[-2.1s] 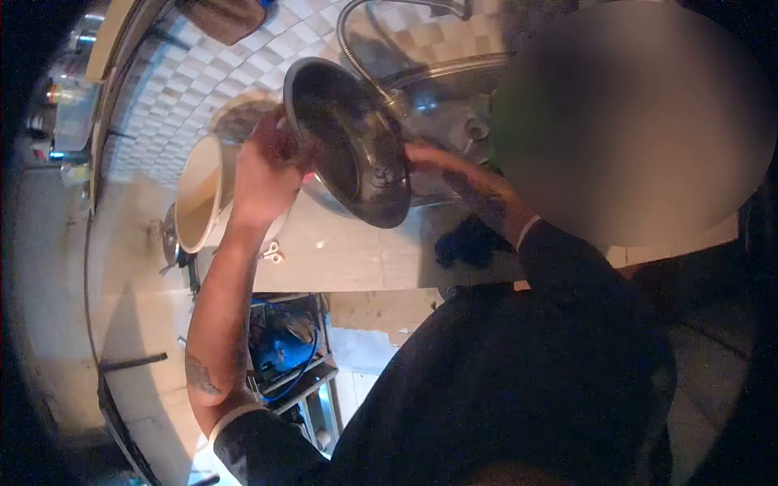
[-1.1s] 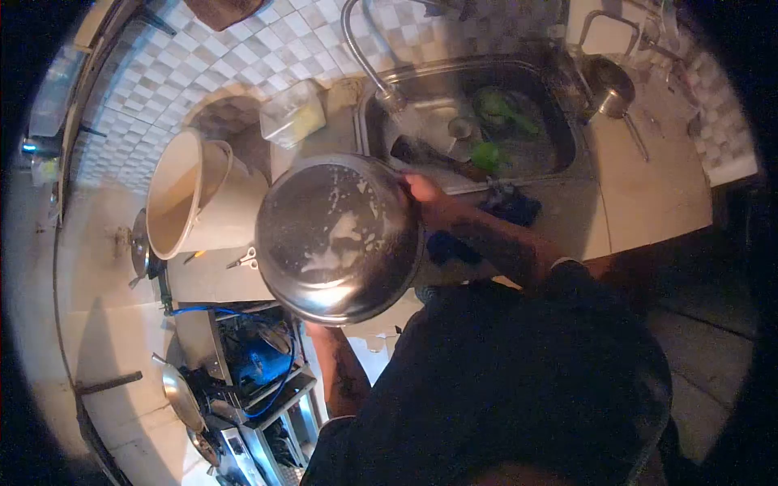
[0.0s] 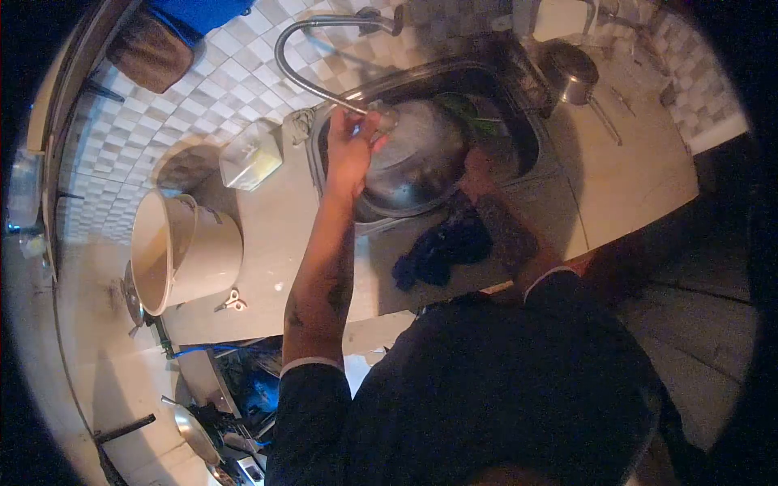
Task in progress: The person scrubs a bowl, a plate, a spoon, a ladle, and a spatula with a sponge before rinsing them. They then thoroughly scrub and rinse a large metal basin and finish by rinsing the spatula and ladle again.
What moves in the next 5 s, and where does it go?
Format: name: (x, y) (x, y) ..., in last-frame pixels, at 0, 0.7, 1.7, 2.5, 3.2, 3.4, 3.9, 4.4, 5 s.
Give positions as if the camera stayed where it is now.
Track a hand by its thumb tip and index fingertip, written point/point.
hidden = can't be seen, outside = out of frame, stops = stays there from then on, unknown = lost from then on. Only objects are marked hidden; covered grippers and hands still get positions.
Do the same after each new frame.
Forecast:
large metal basin: (411, 158) (402, 173) (427, 161) (320, 200) (125, 215) (125, 221) (159, 247) (146, 256) (146, 256)
black slotted spatula: hidden hidden hidden hidden (369, 186) (364, 195) (375, 190) (384, 168) (379, 161)
left hand: (372, 117)/(360, 105) (367, 103)/(360, 98) (352, 147)/(361, 149) (249, 240)/(252, 230) (103, 325)/(92, 317) (132, 277)/(117, 268) (157, 234)/(150, 212) (337, 137)/(330, 137) (354, 150)/(347, 150)
right hand: (461, 145)/(461, 140) (459, 157)/(456, 156) (486, 175)/(505, 141) (363, 157)/(351, 169) (385, 185)/(384, 183) (398, 206)/(397, 201) (450, 212)/(452, 207) (419, 184)/(424, 181) (411, 181)/(403, 171)

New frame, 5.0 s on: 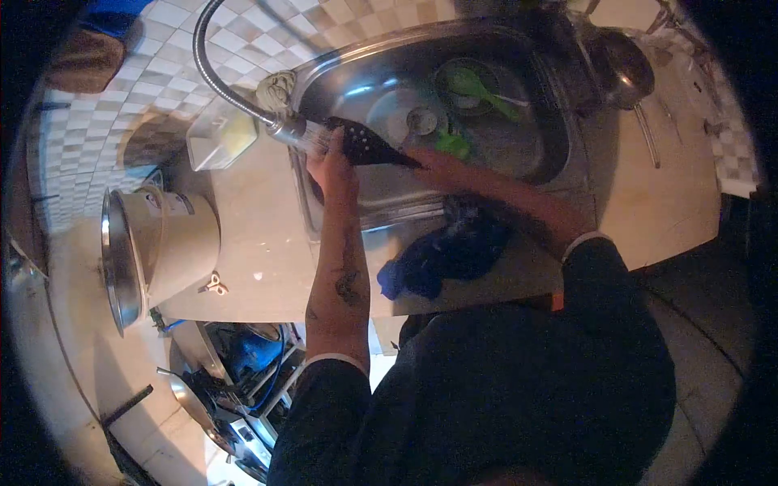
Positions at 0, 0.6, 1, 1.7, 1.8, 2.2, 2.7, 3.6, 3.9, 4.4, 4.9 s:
black slotted spatula: (371, 146) (324, 149) (329, 152) (376, 117) (375, 118) (368, 123) (375, 135) (227, 116) (266, 154) (325, 140) (203, 328)
left hand: (338, 133)/(331, 130) (321, 163)/(319, 149) (326, 161)/(336, 154) (313, 147)/(323, 140) (309, 151)/(320, 145) (292, 160)/(306, 153) (315, 136)/(317, 139) (300, 136)/(302, 129) (338, 156)/(343, 163) (327, 242)/(304, 236) (275, 412)/(271, 411)
right hand: (409, 172)/(400, 157) (307, 148)/(304, 141) (319, 163)/(317, 145) (362, 148)/(370, 134) (360, 150)/(368, 134) (346, 167)/(349, 141) (365, 173)/(364, 149) (339, 160)/(331, 146) (404, 164)/(401, 155) (344, 167)/(338, 163) (289, 271)/(283, 255)

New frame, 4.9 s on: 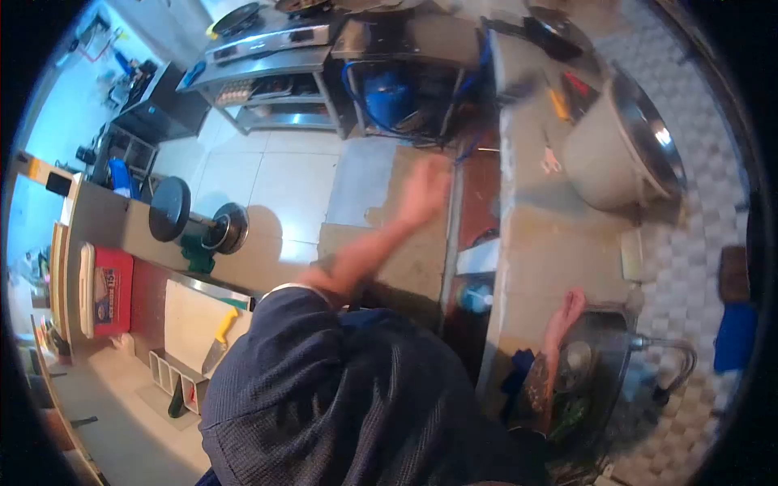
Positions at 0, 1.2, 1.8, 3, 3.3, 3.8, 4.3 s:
black slotted spatula: (504, 100) (581, 86) (581, 86) hidden hidden hidden hidden
long metal wok spatula: hidden (374, 7) outside (574, 317) (566, 310) (572, 265) (587, 263)
small metal bowl: (571, 383) (571, 383) (571, 383) (571, 383) (571, 383) (571, 383) (600, 347)
left hand: (445, 182)/(440, 169) (322, 65)/(333, 76) (400, 44)/(405, 43) (552, 298)/(561, 293) (550, 276)/(560, 272) (538, 248)/(551, 241) (599, 300)/(616, 295)
right hand: (570, 295)/(577, 289) (410, 204)/(429, 197) (427, 336)/(434, 345) (608, 357)/(611, 350) (599, 350)/(603, 347) (580, 344)/(592, 345) (602, 352)/(601, 350)

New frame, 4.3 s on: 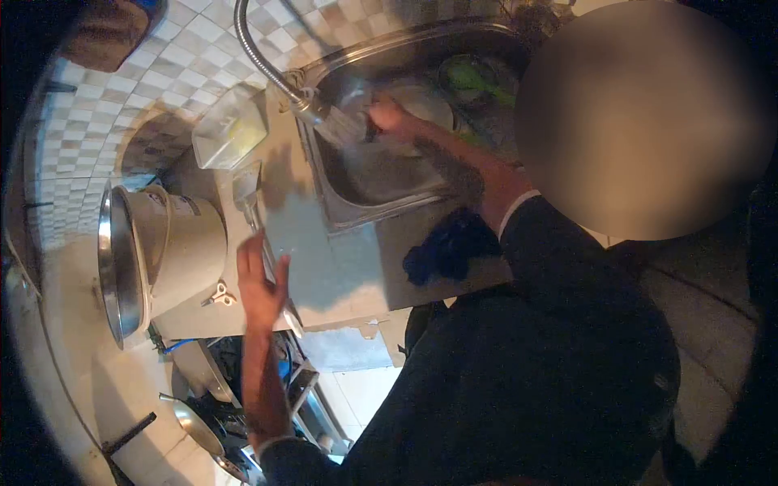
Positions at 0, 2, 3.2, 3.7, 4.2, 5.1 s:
small metal bowl: (357, 117) (335, 141) (618, 79) hidden hidden hidden
green plastic rice spoon: (474, 80) (474, 80) (474, 80) (474, 80) (474, 80) (379, 95)
left hand: (285, 256)/(264, 231) (333, 145)/(329, 134) (369, 166)/(379, 163) (407, 162)/(405, 158) (378, 100)/(373, 100) (363, 127)/(363, 120)
right hand: (362, 112)/(361, 111) (361, 144)/(349, 130) (605, 93)/(628, 63) (647, 69)/(653, 53) (578, 182)/(577, 171) (393, 124)/(399, 108)

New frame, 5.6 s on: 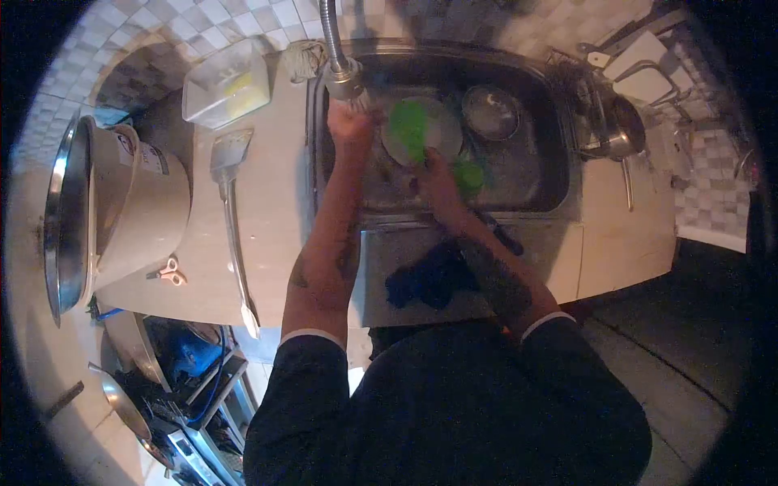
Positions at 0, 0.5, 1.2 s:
green plastic rice spoon: (410, 129) (401, 132) (357, 116)
left hand: (367, 101)/(364, 97) (337, 68)/(344, 66) (357, 112)/(345, 99)
right hand: (411, 161)/(412, 154) (411, 157)/(408, 155) (378, 127)/(381, 122)

